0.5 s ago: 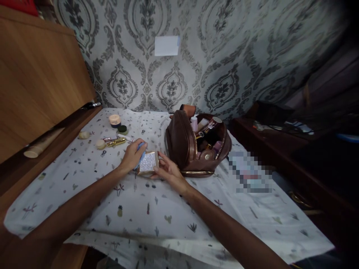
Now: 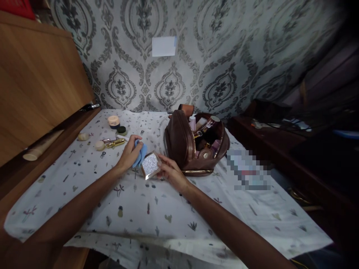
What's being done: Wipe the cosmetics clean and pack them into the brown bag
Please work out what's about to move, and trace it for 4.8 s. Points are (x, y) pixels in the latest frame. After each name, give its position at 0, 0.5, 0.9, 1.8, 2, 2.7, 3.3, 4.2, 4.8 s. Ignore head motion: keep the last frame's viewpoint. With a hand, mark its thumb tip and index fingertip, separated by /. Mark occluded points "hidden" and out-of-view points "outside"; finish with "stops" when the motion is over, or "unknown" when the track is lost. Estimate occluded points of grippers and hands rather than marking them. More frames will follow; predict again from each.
glittery rectangular compact case: (150, 165) (153, 173) (151, 166) (153, 164) (153, 167) (153, 162) (153, 162) (153, 165) (158, 169)
blue wiping cloth: (139, 153) (152, 156) (144, 157) (147, 157) (150, 155) (141, 161) (143, 158) (142, 161) (147, 166)
left hand: (141, 142)/(142, 141) (157, 156)/(157, 158) (150, 149)/(148, 154) (151, 147)/(153, 150) (155, 154)/(156, 153) (146, 143)/(148, 148) (150, 147)/(150, 151) (148, 146)/(149, 151) (159, 145)/(158, 151)
right hand: (156, 163)/(153, 156) (154, 164)/(149, 161) (150, 175)/(154, 152) (153, 166)/(154, 164) (154, 165)/(152, 164) (155, 164)/(156, 162) (151, 172)/(154, 163) (151, 169)/(152, 160) (157, 174)/(162, 171)

